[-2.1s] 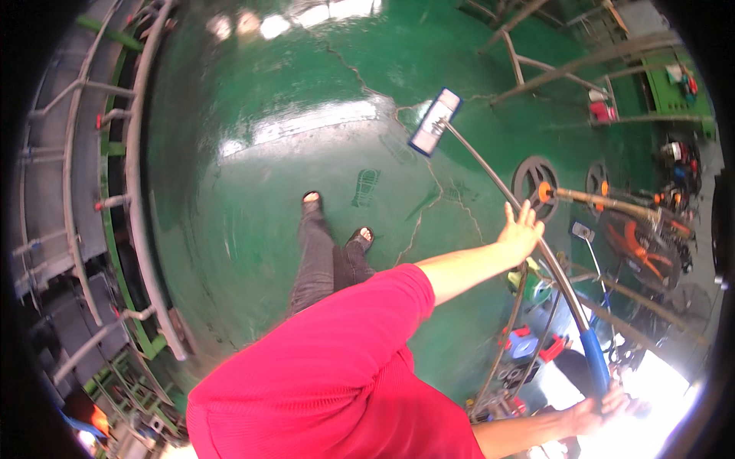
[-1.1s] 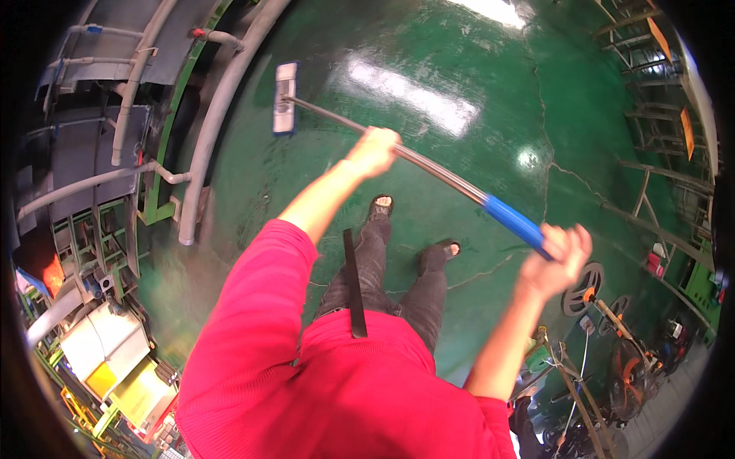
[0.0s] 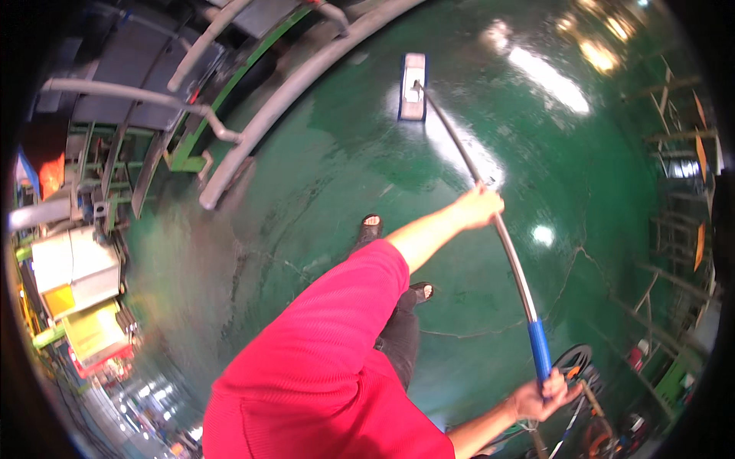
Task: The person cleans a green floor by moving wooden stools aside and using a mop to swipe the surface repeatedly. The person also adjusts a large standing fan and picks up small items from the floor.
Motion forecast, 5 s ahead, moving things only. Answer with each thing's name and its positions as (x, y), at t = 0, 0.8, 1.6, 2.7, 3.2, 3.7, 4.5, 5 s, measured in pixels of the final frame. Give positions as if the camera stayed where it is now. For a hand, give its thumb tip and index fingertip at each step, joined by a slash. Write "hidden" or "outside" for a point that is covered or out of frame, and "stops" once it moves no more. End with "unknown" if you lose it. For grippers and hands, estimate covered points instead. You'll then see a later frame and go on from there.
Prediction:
flat mop with blue grip: (487, 201) (341, 177) (543, 277) (270, 333) (501, 390) (434, 439) (327, 419) (524, 444)
left hand: (493, 217)/(496, 211) (353, 186)/(349, 173) (548, 274)/(551, 265) (289, 316)/(277, 302) (518, 352)/(524, 347) (452, 432)/(447, 425) (336, 390)/(332, 379) (535, 412)/(542, 410)
right hand: (567, 397)/(582, 384) (524, 212)/(523, 203) outside/(620, 452) (339, 379)/(334, 372) outside unknown

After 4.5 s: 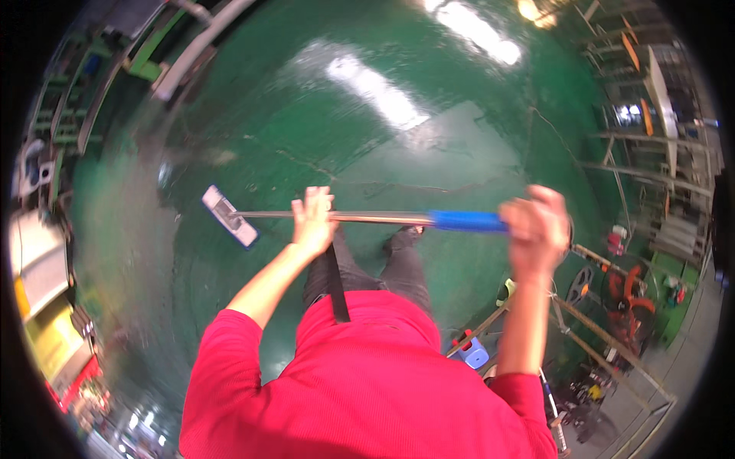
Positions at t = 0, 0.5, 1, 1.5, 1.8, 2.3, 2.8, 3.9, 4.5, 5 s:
flat mop with blue grip: (340, 216) (588, 220) (561, 275) (301, 303) (404, 328) (559, 348) (583, 312) (615, 327) (600, 315) (613, 302)
large standing fan with orange blades: (609, 266) (609, 266) (609, 266) (609, 266) (609, 266) (609, 266) (609, 266) (609, 266) (606, 287) (599, 296)
left hand: (332, 222)/(327, 196) (568, 219)/(574, 212) (558, 280)/(562, 271) (280, 287)/(270, 271) (358, 294)/(352, 274) (525, 319)/(543, 311) (558, 289)/(563, 287) (574, 244)/(571, 244) (612, 257)/(611, 257) (609, 282)/(603, 285)
right hand: (540, 212)/(533, 194) (640, 345)/(645, 337) unknown

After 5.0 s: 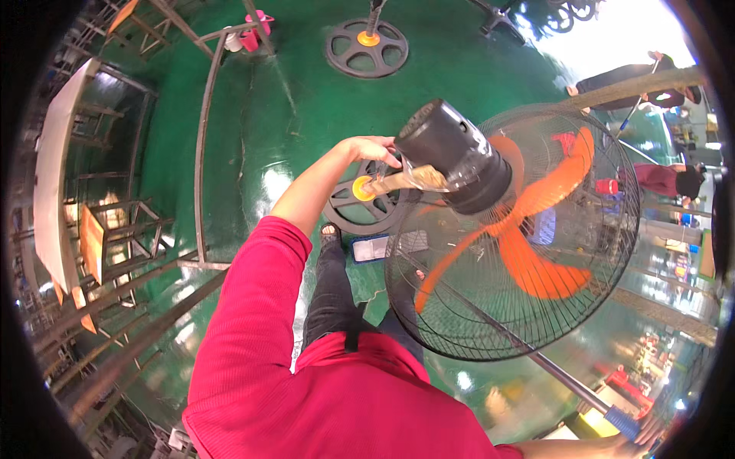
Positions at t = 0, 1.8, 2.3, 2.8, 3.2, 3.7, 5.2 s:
flat mop with blue grip: (500, 329) hidden hidden hidden (440, 416) (498, 318) (527, 349)
large standing fan with orange blades: (442, 180) (228, 137) (230, 126) (262, 180) stops
left hand: (400, 167)/(404, 157) (209, 128)/(212, 118) (212, 126)/(220, 116) (261, 247)/(263, 240) (429, 399)/(436, 392) (471, 270)/(476, 266) (498, 294)/(502, 292)

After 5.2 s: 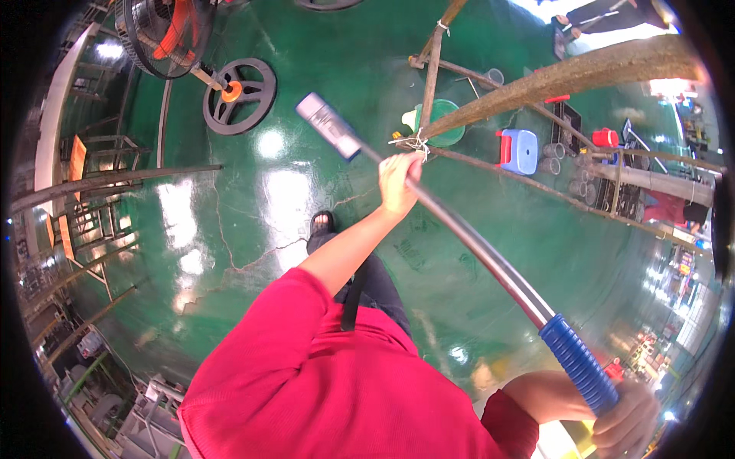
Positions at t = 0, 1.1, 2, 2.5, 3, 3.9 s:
flat mop with blue grip: (418, 189) (220, 157) hidden hidden (253, 200) (235, 190)
small white scrap: hidden hidden (418, 88) (418, 90) (409, 75) hidden
left hand: (416, 163)/(419, 157) (237, 161)/(238, 171) unknown
right hand: outside (360, 102)/(363, 65) (406, 106)/(407, 106) (419, 92)/(423, 95) (410, 80)/(413, 80) (427, 111)/(435, 110)

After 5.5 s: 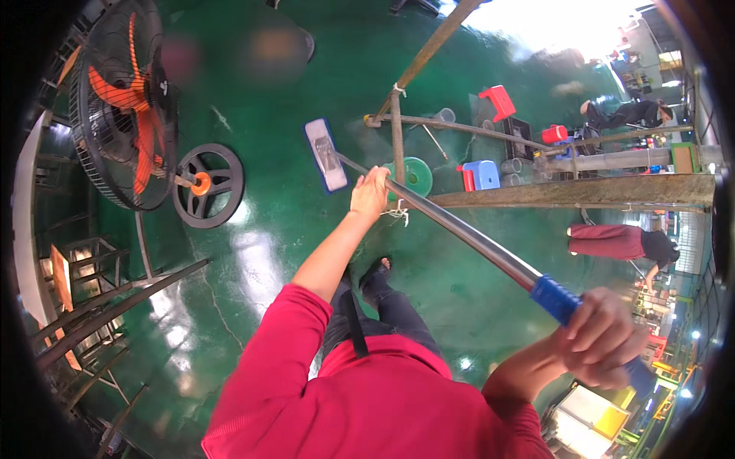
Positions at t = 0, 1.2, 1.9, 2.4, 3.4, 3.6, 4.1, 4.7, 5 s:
flat mop with blue grip: (400, 190) (439, 186) (456, 259) (446, 322) (469, 402) (495, 377) (559, 281) (534, 352) (523, 388)
left hand: (384, 186)/(385, 173) (433, 193)/(435, 184) (445, 233)/(440, 226) (447, 326)/(439, 329) (449, 386)/(439, 397) (466, 361)/(454, 371) (528, 255)/(526, 252) (517, 339)/(513, 340) (509, 379)/(502, 387)
right hand: (615, 390)/(610, 358) (677, 316)/(693, 306) (685, 292)/(687, 280) unknown

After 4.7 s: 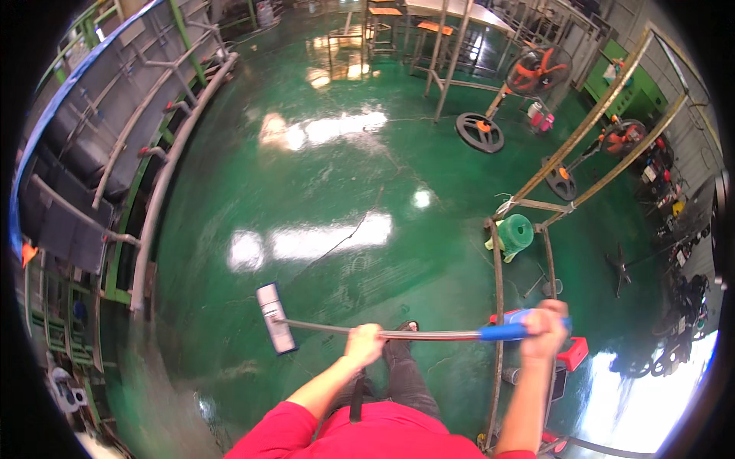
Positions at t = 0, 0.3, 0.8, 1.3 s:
flat mop with blue grip: (388, 334) (255, 367) (404, 371) (550, 342)
left hand: (382, 338)/(376, 337) (255, 371)/(244, 359) (400, 368)/(392, 345) (525, 335)/(535, 322)
right hand: (543, 314)/(548, 307) (310, 364)/(309, 359) (591, 373)/(584, 368) (615, 439)/(616, 437)

